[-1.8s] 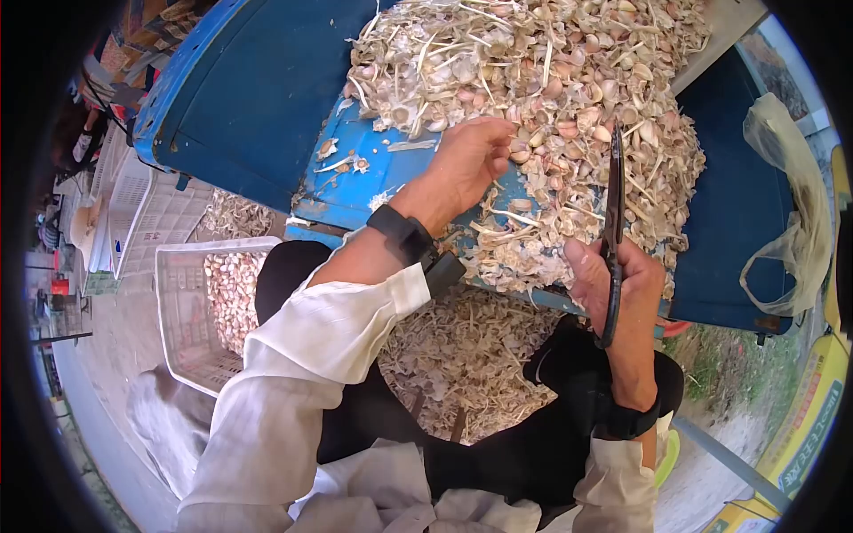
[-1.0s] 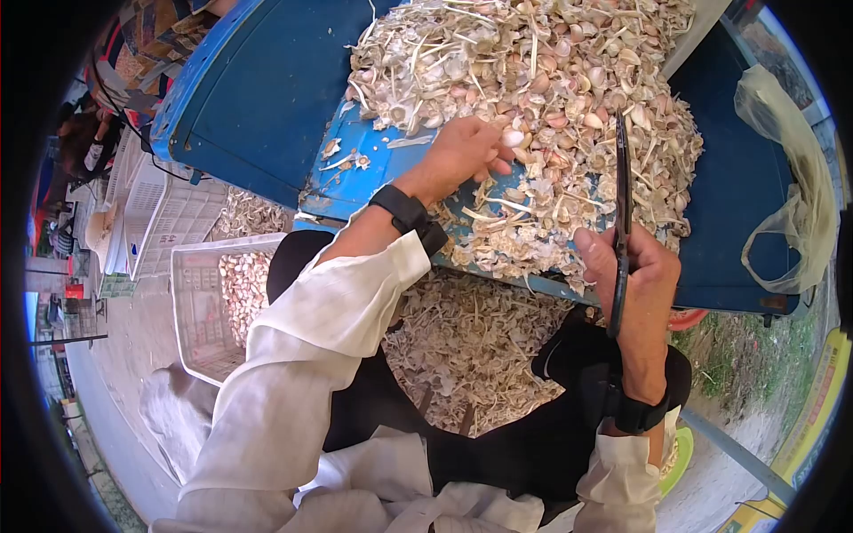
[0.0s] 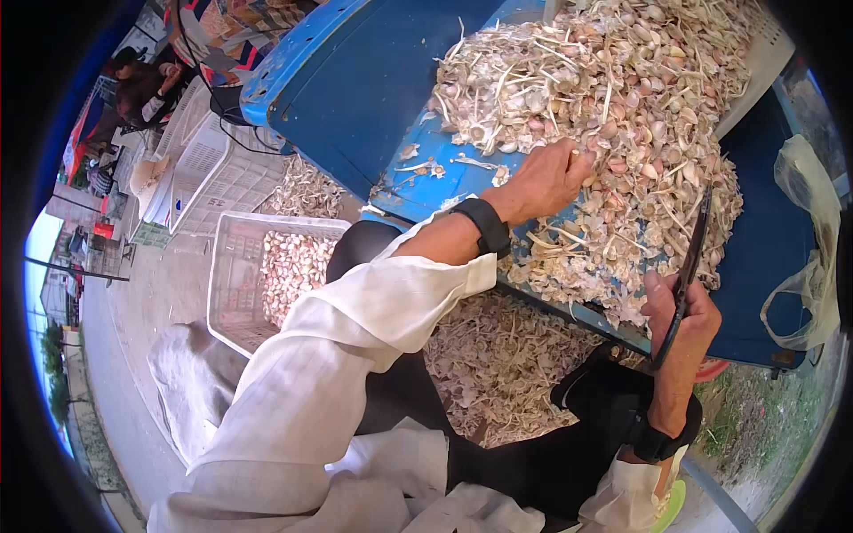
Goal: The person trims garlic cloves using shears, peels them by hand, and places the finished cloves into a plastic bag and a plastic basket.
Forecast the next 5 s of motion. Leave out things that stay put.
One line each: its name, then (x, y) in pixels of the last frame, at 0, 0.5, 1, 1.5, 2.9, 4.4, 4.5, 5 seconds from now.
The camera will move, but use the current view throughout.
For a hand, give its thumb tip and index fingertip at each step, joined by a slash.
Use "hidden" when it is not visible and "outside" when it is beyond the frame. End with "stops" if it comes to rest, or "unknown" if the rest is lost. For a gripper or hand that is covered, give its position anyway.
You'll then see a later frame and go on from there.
black metal shears: (688, 273) (620, 272) (764, 399) (797, 398) (645, 255) stops
clear plastic bag with yellow contents: (809, 240) (809, 240) (809, 240) (765, 148) (451, 166) (409, 174) (429, 173) (417, 164)
left hand: (588, 162)/(568, 166) (265, 263)/(262, 246) unknown
right hand: (653, 274)/(658, 291) (613, 291)/(634, 300) (762, 388)/(751, 392) (790, 395)/(789, 406) (419, 172)/(406, 161) (454, 156)/(451, 127) (478, 119)/(464, 121) (431, 204)/(437, 197)

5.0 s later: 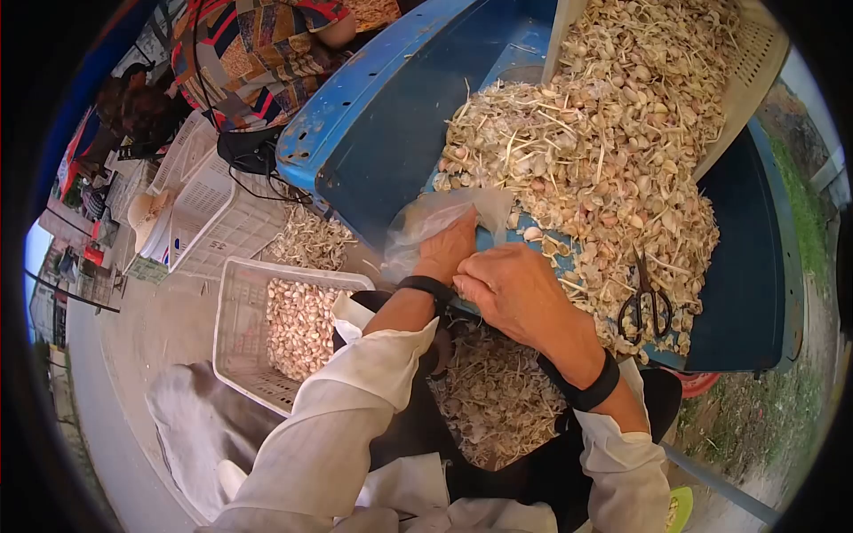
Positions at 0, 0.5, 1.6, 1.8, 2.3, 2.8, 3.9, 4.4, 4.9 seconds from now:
black metal shears: (644, 290) (644, 290) (644, 290) (644, 290) (644, 290) (644, 290) (609, 301) (640, 240) (626, 218)
clear plastic bag with yellow contents: (440, 227) (451, 207) (439, 234) stops
pale garlic clove: (532, 235) (532, 235) (540, 242) (595, 238) (629, 260) (578, 295) (576, 272) (549, 269) hidden
left hand: (482, 239)/(472, 220) (473, 227)/(461, 219) (435, 490)/(488, 491) outside/(517, 531) (576, 509)/(615, 493) (579, 270)/(594, 285) (572, 265)/(583, 263) (550, 246)/(558, 251) (544, 254)/(542, 267)
right hand: (472, 271)/(475, 264) (550, 231)/(539, 221) (539, 245)/(548, 241) (595, 244)/(593, 234) (634, 262)/(628, 250) (588, 299)/(589, 280) (597, 326)/(627, 314) (624, 260)/(632, 252) (622, 239)/(629, 234)

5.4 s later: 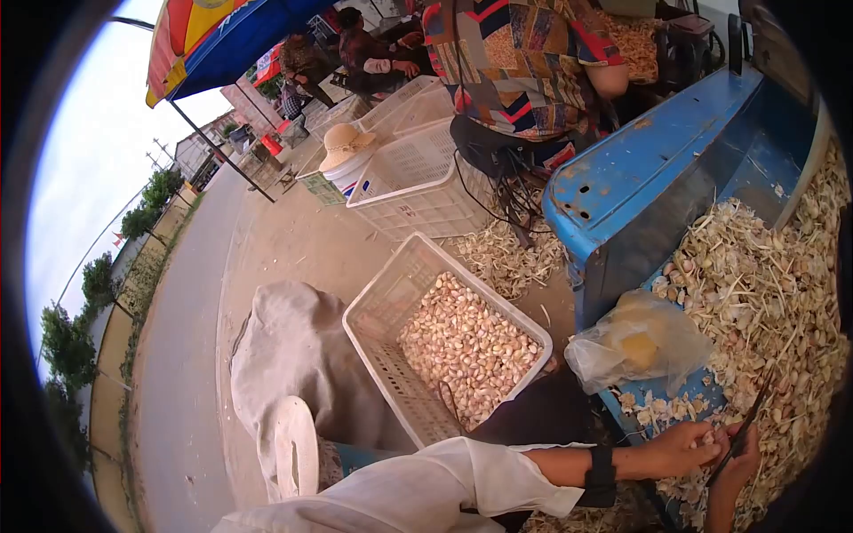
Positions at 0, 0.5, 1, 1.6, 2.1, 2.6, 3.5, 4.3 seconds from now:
black metal shears: (744, 429) (756, 462) (747, 395) (789, 436) hidden hidden (735, 490) (764, 449)
peeled yellowish garlic clove: hidden (720, 435) (702, 438) (749, 446) hidden hidden hidden hidden
left hand: (716, 446)/(709, 453) (719, 430)/(726, 436) (712, 431)/(711, 436) (728, 434)/(719, 449) (711, 474)/(696, 475) (717, 422)/(708, 409) (731, 435)/(731, 434) (729, 465)/(719, 470)
right hand: (723, 430)/(730, 432) (742, 468)/(749, 473) (743, 414)/(751, 412) (749, 456)/(765, 437) unknown

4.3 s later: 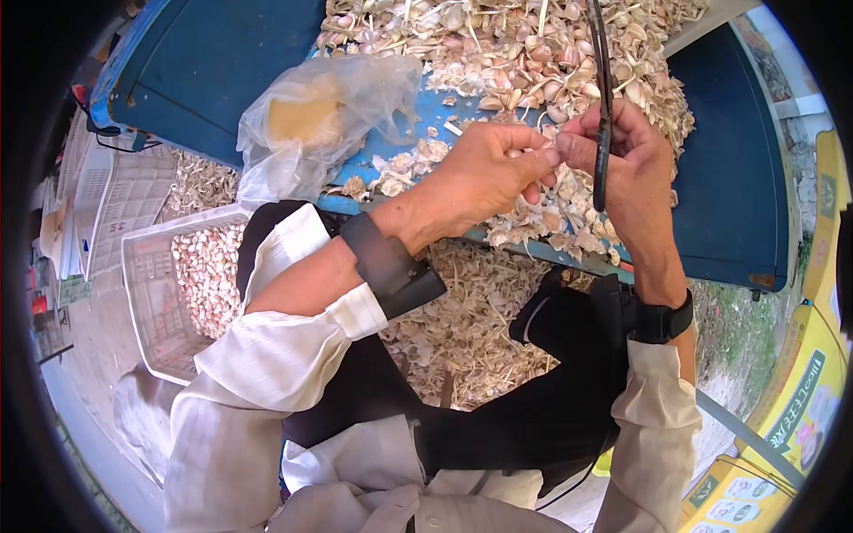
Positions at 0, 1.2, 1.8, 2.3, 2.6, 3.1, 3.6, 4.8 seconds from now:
black metal shears: (605, 113) (602, 128) (604, 184) (644, 198) (752, 324) (660, 459) (616, 498) (554, 49)
handful of garlic cloves: (544, 149) (503, 130) (513, 131) (426, 187) (338, 92) hidden hidden hidden
left hand: (564, 157)/(555, 174) (536, 132)/(536, 115) (542, 130)/(549, 121) (476, 159)/(492, 163) (332, 51)/(362, 46) unknown
right hand: (566, 135)/(577, 123) (557, 156)/(593, 155) (574, 194)/(605, 198) (597, 242)/(611, 225) (713, 365)/(723, 338) unknown

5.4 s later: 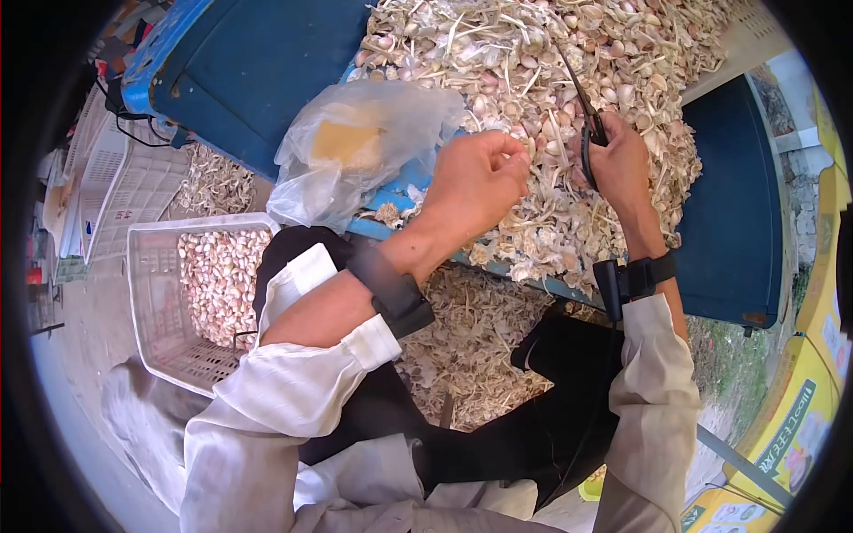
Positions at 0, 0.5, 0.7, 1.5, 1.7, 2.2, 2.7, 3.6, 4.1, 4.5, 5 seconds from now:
black metal shears: (590, 123) (565, 136) (595, 144) (588, 210) (613, 149) (568, 113) (590, 194) (578, 149) (538, 121) (612, 137) (555, 125)
handful of garlic cloves: hidden hidden (559, 158) (542, 151) (528, 149) (527, 145) (524, 160) (513, 187) (502, 185) (514, 175) (513, 201)
left hand: (523, 163)/(522, 160) (528, 161)/(527, 151) (558, 163)/(562, 167) (536, 149)/(535, 134) (523, 136)/(525, 130) (541, 142)/(538, 149) (545, 163)/(541, 141) (547, 195)/(536, 184) (528, 169)/(518, 185) (517, 148)/(534, 146) (531, 156)/(537, 171)
right hand: (578, 137)/(589, 139) (571, 159)/(577, 141) (565, 173)/(584, 153) (566, 222)/(597, 230) (575, 167)/(588, 179) (556, 134)/(571, 120) (574, 225)/(617, 215) (535, 187)/(549, 176) (539, 141)/(551, 131) (566, 163)/(579, 144) (556, 143)/(570, 136)

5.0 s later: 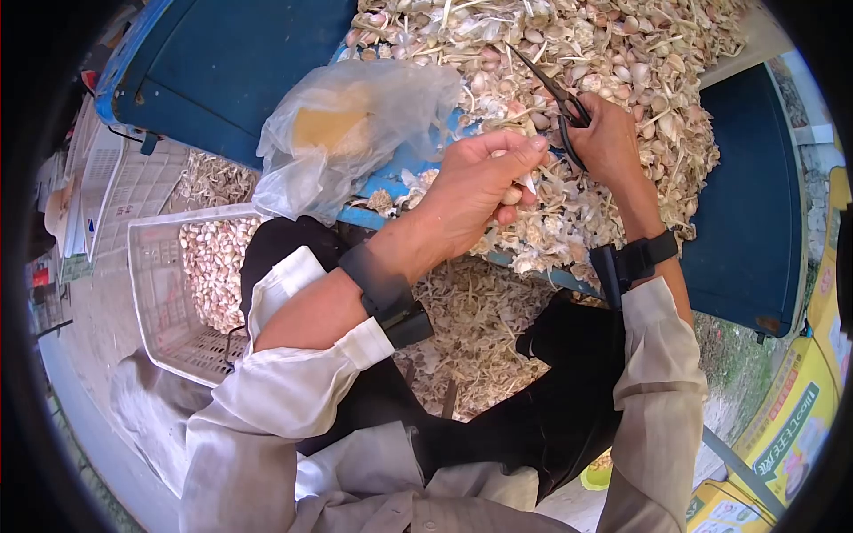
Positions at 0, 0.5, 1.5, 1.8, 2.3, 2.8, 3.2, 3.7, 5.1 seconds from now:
black metal shears: (564, 104) (639, 148) (587, 186) (607, 98) (554, 132) (574, 168) (589, 109) (569, 96) (598, 96)
handful of garlic cloves: (514, 189) (524, 172) (506, 159) (492, 186) (517, 172) (507, 180) (463, 169) (500, 187) (494, 192)
left hand: (535, 139)/(542, 156) (549, 147)/(553, 134) (533, 143)/(536, 124) (503, 121)/(520, 135) (551, 144)/(551, 159) (503, 109)/(532, 120) (462, 94)/(499, 89) (514, 128)/(528, 137) (518, 133)/(522, 143)
right hand: (565, 123)/(579, 117) (596, 163)/(620, 164) (563, 209)/(606, 208) (575, 108)/(594, 116) (548, 157)/(572, 139) (548, 205)/(600, 199) (561, 131)/(580, 136) (548, 116)/(563, 115) (561, 125)/(555, 120)

